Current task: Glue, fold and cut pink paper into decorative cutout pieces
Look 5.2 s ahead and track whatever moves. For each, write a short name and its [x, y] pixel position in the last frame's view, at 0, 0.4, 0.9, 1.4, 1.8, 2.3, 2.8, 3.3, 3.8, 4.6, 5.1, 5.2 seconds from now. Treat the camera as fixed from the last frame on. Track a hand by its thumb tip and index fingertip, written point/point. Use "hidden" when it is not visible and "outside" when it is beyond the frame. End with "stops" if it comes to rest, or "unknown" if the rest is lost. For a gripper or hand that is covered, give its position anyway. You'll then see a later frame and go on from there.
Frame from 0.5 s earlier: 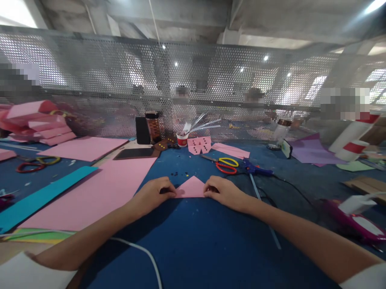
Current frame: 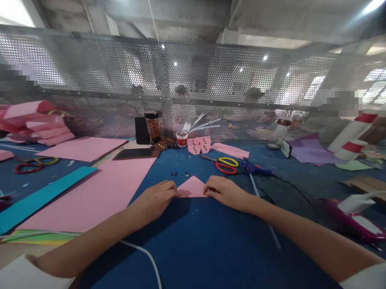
left hand: [174, 194]/[180, 198] [177, 200]/[188, 197] [179, 202]/[189, 196] [180, 204]/[189, 197] [180, 205]/[189, 197] [180, 205]/[190, 197] [181, 205]/[192, 196] [181, 204]/[192, 196] [181, 204]/[193, 196] [180, 204]/[192, 195] [180, 204]/[188, 196] [178, 204]/[185, 198]
right hand: [207, 192]/[205, 195] [213, 193]/[205, 193] [221, 195]/[209, 192] [204, 200]/[193, 196] [209, 200]/[194, 197] [216, 198]/[206, 200] [205, 194]/[206, 192] [218, 193]/[207, 193] [226, 193]/[211, 192] [227, 189]/[209, 189] [208, 199]/[195, 198] [208, 199]/[195, 199]

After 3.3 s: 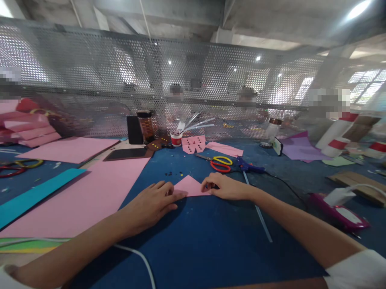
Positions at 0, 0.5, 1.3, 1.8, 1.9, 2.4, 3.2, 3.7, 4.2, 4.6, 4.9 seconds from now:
pink paper triangle with folded edge: [189, 186] [190, 187] [190, 187] [187, 185] [186, 185] [185, 187] [184, 188] [189, 185] [189, 173] [188, 172] [191, 183]
left hand: [176, 204]/[187, 195] [175, 204]/[187, 195] [175, 204]/[187, 195] [174, 203]/[183, 196] [173, 203]/[179, 197] [162, 204]/[166, 202] [148, 199]/[144, 205] [165, 200]/[166, 206] [191, 184]/[194, 182] [183, 175]/[184, 182] [187, 182]/[187, 186]
right hand: [213, 191]/[202, 192] [221, 191]/[206, 191] [221, 187]/[203, 188] [203, 198]/[190, 198] [203, 198]/[190, 198] [204, 198]/[191, 198] [201, 198]/[193, 197] [200, 191]/[199, 191] [199, 191]/[196, 191] [200, 177]/[202, 164] [195, 182]/[198, 184]

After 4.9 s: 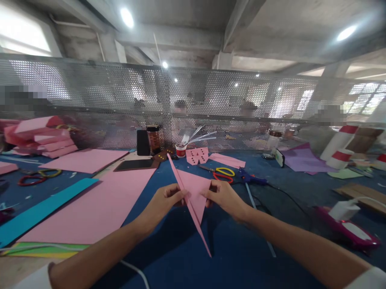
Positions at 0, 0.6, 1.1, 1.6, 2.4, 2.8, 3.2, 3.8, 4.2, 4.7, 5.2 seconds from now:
pink paper triangle with folded edge: [195, 193] [191, 197] [193, 211] [194, 214] [194, 214] [196, 214] [195, 216] [191, 221] [190, 222] [189, 222] [191, 219]
blue hot glue gun: [249, 177] [249, 177] [247, 177] [245, 175] [242, 166] [225, 181] [218, 196] [209, 210] [205, 213] [207, 212] [208, 206]
left hand: [191, 192]/[191, 196] [188, 198]/[187, 189] [188, 207]/[186, 194] [187, 212]/[186, 212] [189, 210]/[186, 210] [186, 211]/[184, 214] [180, 222]/[175, 224] [180, 226]/[174, 225] stops
right hand: [198, 192]/[201, 194] [211, 180]/[210, 181] [256, 181]/[250, 173] [255, 180]/[249, 170] [242, 173]/[239, 168] [222, 189]/[221, 187] [216, 206]/[217, 206] [210, 219]/[215, 217] [208, 222]/[214, 219] [208, 220]/[216, 217] [210, 214]/[219, 213]

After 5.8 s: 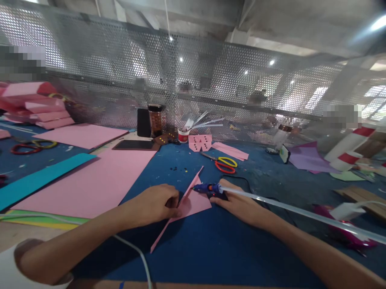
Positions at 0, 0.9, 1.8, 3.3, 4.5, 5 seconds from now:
blue hot glue gun: [211, 189] [234, 165] [255, 168] [259, 172] stops
left hand: [181, 212]/[172, 210] [178, 211]/[171, 209] [181, 212]/[172, 209] [179, 204]/[182, 206] [179, 206]/[186, 203] [177, 205]/[186, 203]
right hand: [212, 198]/[219, 198] [227, 173]/[226, 171] [258, 173]/[260, 169] [197, 187]/[192, 187] stops

